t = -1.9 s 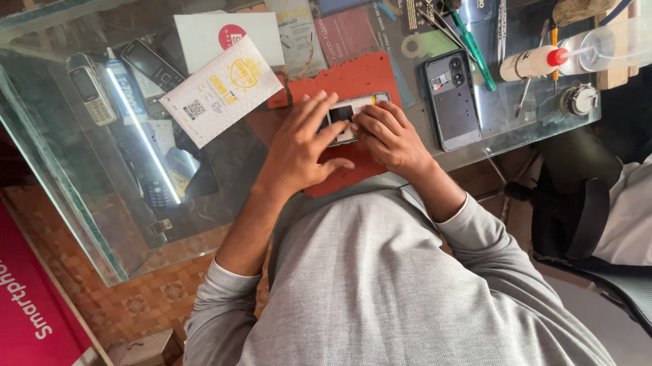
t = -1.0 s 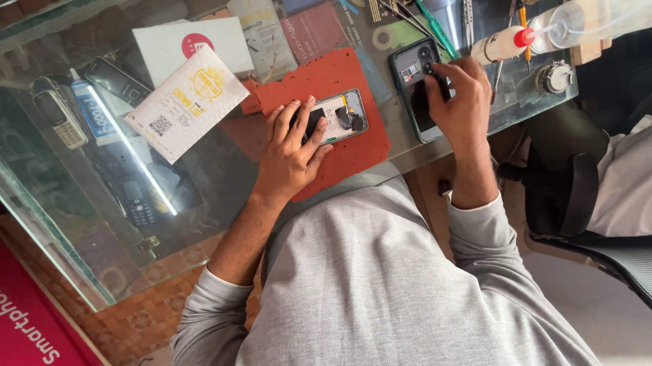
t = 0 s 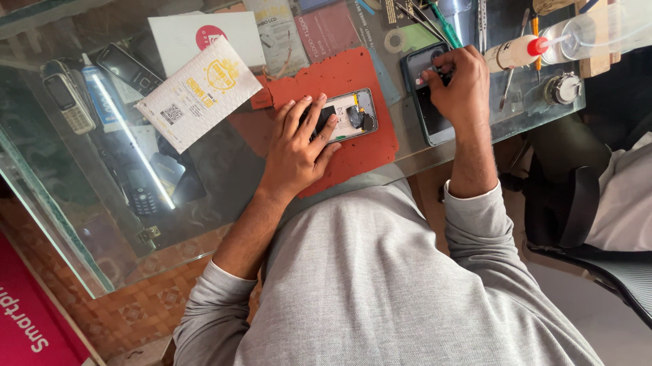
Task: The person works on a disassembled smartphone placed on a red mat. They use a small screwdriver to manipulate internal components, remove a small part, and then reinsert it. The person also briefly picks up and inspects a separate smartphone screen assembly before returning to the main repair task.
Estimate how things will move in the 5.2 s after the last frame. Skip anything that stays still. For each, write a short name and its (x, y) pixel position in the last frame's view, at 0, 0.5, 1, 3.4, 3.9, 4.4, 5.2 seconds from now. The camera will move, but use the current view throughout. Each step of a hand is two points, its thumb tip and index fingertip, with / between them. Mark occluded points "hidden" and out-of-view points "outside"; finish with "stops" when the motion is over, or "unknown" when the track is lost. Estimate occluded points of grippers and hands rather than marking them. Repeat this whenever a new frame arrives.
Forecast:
disassembled smartphone: (334, 118) (333, 118) (321, 125) stops
SIM card tray: hidden hidden (360, 124) (279, 135) (323, 128) (327, 125) (335, 118)
left hand: (339, 144)/(335, 118) (338, 144)/(334, 119) (360, 138)/(358, 119) (275, 140)/(279, 132) (321, 135)/(320, 123) (348, 118)/(345, 110) (324, 122)/(324, 113)
right hand: (428, 73)/(440, 65) (429, 73)/(440, 63) (430, 88)/(436, 78) unknown

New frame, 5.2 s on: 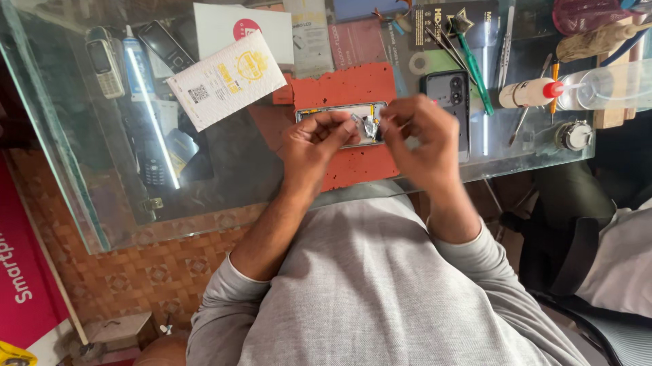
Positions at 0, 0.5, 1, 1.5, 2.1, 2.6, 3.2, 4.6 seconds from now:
SIM card tray: (359, 124) (352, 138) (351, 145) (354, 169) (349, 175) (362, 165) (365, 164) (383, 147)
white SIM card: hidden hidden hidden (401, 161) (382, 185) (381, 175) (384, 177) (381, 150)
left hand: (347, 125)/(348, 118) (345, 145)/(348, 134) (339, 148)/(345, 135) (344, 187)/(339, 158) (345, 195)/(336, 163) (352, 179)/(345, 150) (357, 183)/(348, 156) (363, 160)/(370, 150)
right hand: (390, 120)/(390, 110) (358, 143)/(356, 129) (367, 140)/(371, 138) (403, 162)/(402, 158) (385, 185)/(385, 176) (384, 180)/(386, 162) (385, 179)/(389, 165) (382, 158)/(384, 152)

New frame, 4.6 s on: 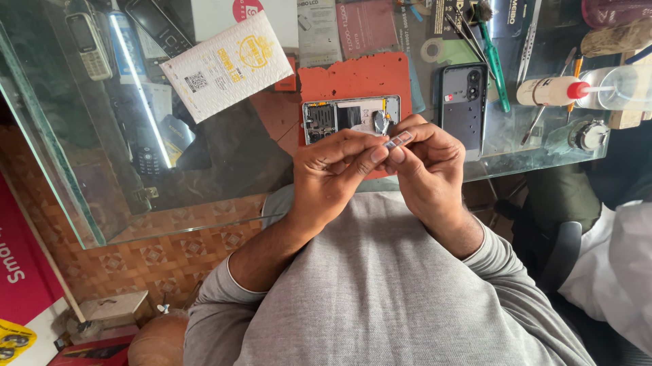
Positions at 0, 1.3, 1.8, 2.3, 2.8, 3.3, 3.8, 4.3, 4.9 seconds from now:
SIM card tray: (398, 140) (356, 121) (365, 145) (358, 145) (361, 145) (372, 141) (379, 145) (380, 143) (362, 139)
red SIM card: (448, 98) (448, 98) (448, 98) (448, 98) (423, 123) (394, 153) (383, 145) (384, 143) (318, 132)
left hand: (377, 155)/(385, 144) (350, 125)/(353, 116) (353, 150)/(355, 141) (347, 149)/(350, 142) (352, 147)/(354, 140) (362, 154)/(363, 141) (365, 155)/(366, 142) (366, 156)/(366, 142) (355, 147)/(357, 135)
right hand: (396, 152)/(398, 145) (450, 102)/(449, 94) (447, 106)/(454, 99) (462, 98)/(461, 91) (452, 90)/(460, 84) (396, 157)/(399, 153) (388, 150)/(387, 145) (389, 145)/(382, 146) (370, 140)/(364, 142)

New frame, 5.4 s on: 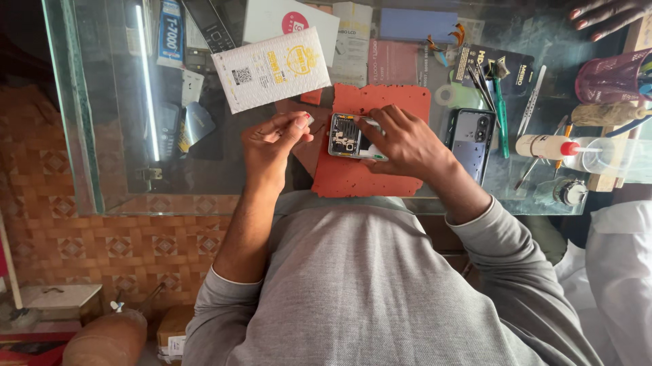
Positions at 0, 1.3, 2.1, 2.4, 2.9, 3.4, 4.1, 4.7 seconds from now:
disassembled smartphone: (367, 139) (412, 158) (404, 158) (403, 153) (402, 152) (405, 150) (408, 157) (389, 154)
SIM card tray: (308, 119) (382, 157) (370, 154) (369, 135) (367, 134) (373, 131) (382, 138) hidden
left hand: (301, 121)/(304, 114) (373, 160)/(378, 154) (371, 156)/(364, 147) (367, 139)/(367, 127) (362, 137)/(362, 127) (366, 141)/(370, 131) (376, 160)/(372, 135) (372, 132)/(375, 117)
right hand: (366, 158)/(359, 118) (417, 167)/(407, 150) (401, 164)/(396, 147) (402, 154)/(397, 140) (401, 151)/(394, 132) (401, 148)/(394, 124) (410, 154)/(406, 134) (404, 148)/(386, 134)

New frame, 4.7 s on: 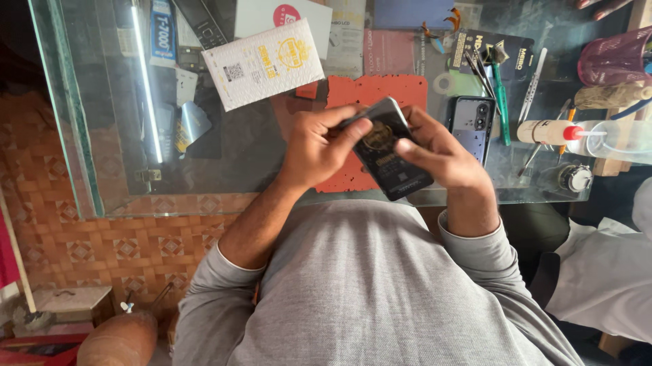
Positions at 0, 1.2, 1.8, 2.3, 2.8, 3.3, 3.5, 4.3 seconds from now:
disassembled smartphone: (388, 148) (401, 129) (392, 129) (384, 134) (404, 120) (387, 123) (396, 123) (393, 120)
small orange screwdriver: (566, 130) (566, 130) (566, 130) (566, 130) (566, 130) (566, 130) (566, 130) (556, 139)
left hand: (369, 127)/(373, 111) (390, 182)/(371, 103) (376, 159)/(365, 106) (327, 109)/(351, 116) (305, 110)/(323, 107) (364, 149)/(366, 114) (366, 145)/(369, 117) (445, 140)/(450, 134)
right hand: (403, 142)/(385, 127) (441, 123)/(383, 113) (422, 132)/(386, 120) (415, 136)/(378, 125) (419, 127)/(393, 111) (364, 147)/(371, 115) (441, 136)/(449, 123) (547, 152)/(555, 150)

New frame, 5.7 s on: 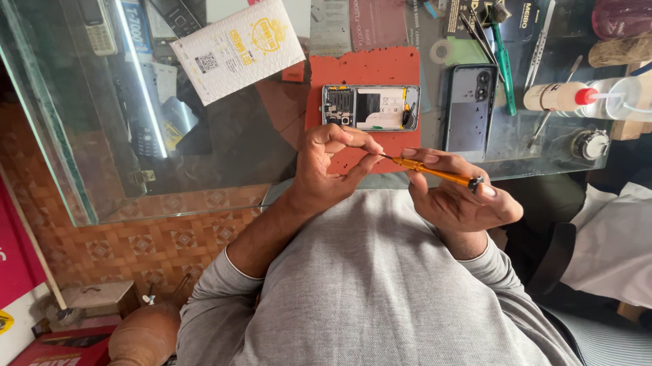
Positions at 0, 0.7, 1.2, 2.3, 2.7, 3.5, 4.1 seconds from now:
small orange screwdriver: (433, 172) (361, 128) (362, 125) (381, 122) (387, 131) (378, 137) (380, 157)
left hand: (375, 157)/(349, 134) (328, 130)/(335, 116) (329, 130)/(333, 113) (345, 131)/(341, 130) (348, 132)/(344, 127) (334, 137)/(319, 129) (346, 152)/(322, 133)
right hand: (410, 170)/(458, 176) (359, 134)/(366, 122) (361, 131)/(372, 119) (381, 128)/(402, 117) (386, 138)/(409, 127) (378, 146)/(395, 128) (370, 161)/(407, 160)

